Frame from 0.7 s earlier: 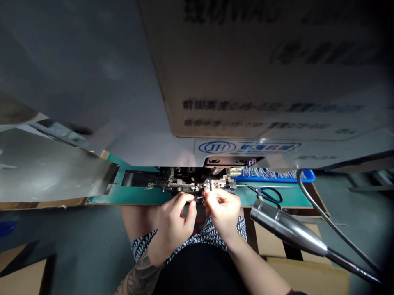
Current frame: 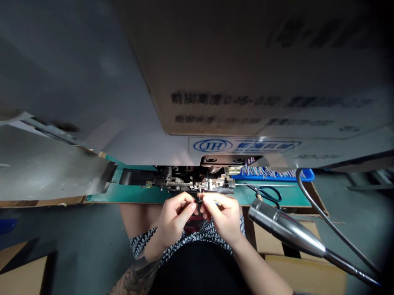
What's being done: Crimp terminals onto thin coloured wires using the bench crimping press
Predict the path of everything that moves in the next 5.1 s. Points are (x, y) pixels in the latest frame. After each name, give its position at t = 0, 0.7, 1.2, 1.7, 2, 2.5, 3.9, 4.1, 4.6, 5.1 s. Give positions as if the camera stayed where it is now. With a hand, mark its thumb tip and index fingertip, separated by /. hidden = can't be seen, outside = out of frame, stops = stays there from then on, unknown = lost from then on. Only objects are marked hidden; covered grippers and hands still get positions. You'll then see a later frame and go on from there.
right hand: (202, 195)/(197, 199) (202, 197)/(198, 198) (206, 190)/(203, 197) (203, 188)/(201, 199) (200, 191)/(197, 196) (203, 198)/(201, 197) (203, 193)/(201, 195) (201, 197)/(199, 205) (206, 190)/(204, 202) (204, 187)/(206, 205)

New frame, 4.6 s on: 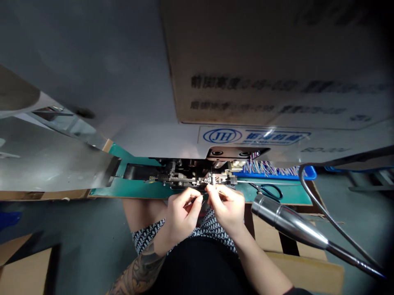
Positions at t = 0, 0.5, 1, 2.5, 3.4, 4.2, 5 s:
short cable with thin coloured wires: (204, 195) (204, 194) (201, 202) (204, 197) (203, 193) (193, 209) (230, 225)
left hand: (201, 197)/(201, 204) (200, 197)/(201, 202) (198, 202)/(195, 212) (197, 201)/(200, 195) (196, 195)/(200, 192) (198, 211)/(191, 213) (228, 227)/(220, 218)
right hand: (208, 187)/(205, 198) (206, 183)/(208, 201) (203, 197)/(204, 203) (210, 196)/(210, 198) (207, 188)/(207, 191) (214, 221)/(219, 204) (240, 245)/(233, 233)

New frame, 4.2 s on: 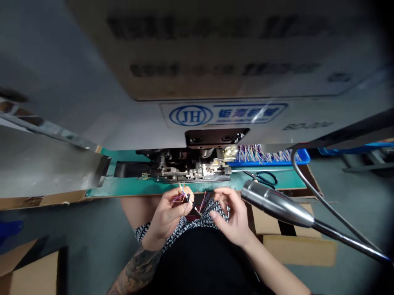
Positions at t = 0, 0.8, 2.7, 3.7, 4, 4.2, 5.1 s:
short cable with thin coloured wires: (189, 202) (227, 214) hidden hidden hidden hidden hidden
short cable with thin coloured wires: hidden hidden hidden hidden (139, 181) (159, 203) (190, 197)
left hand: (194, 203)/(187, 205) (225, 215)/(217, 208) unknown
right hand: (211, 211)/(215, 195) (237, 231)/(231, 221) (307, 149)/(296, 152) unknown

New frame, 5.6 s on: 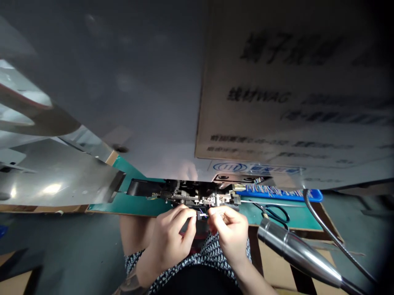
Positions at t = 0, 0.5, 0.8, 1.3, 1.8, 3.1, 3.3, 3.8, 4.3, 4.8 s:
left hand: (191, 217)/(196, 220) (191, 213)/(196, 214) (190, 215)/(198, 211) (192, 216)/(194, 226) (192, 214)/(197, 218) (194, 214)/(198, 219) (195, 213)/(199, 216) (193, 212)/(197, 214) (194, 218)/(198, 222) (196, 215)/(201, 218)
right hand: (210, 208)/(208, 218) (209, 202)/(209, 221) (206, 204)/(205, 216) (206, 216)/(203, 219) (211, 206)/(209, 216) (213, 209)/(210, 214) (213, 205)/(212, 216) (211, 202)/(212, 216) (208, 208)/(205, 220) (211, 205)/(211, 214)

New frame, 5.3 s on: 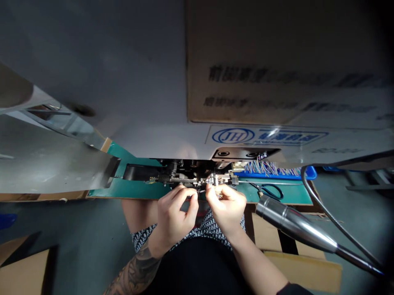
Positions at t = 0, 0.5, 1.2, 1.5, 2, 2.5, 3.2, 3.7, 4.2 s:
short cable with thin coloured wires: (202, 192) (202, 192) (205, 210) (205, 211) (204, 205) (204, 197) (202, 194) (202, 193) (208, 210)
left hand: (194, 195)/(198, 197) (193, 198)/(199, 197) (200, 209)/(207, 206) (203, 209)/(209, 209) (199, 206)/(204, 205) (197, 200)/(201, 196) (194, 197)/(200, 197) (193, 197)/(199, 196) (199, 212)/(204, 199)
right hand: (209, 185)/(210, 198) (208, 189)/(206, 192) (203, 205)/(205, 211) (201, 207)/(202, 211) (207, 200)/(206, 202) (211, 187)/(212, 196) (208, 184)/(209, 196) (208, 185)/(208, 195) (216, 205)/(216, 212)

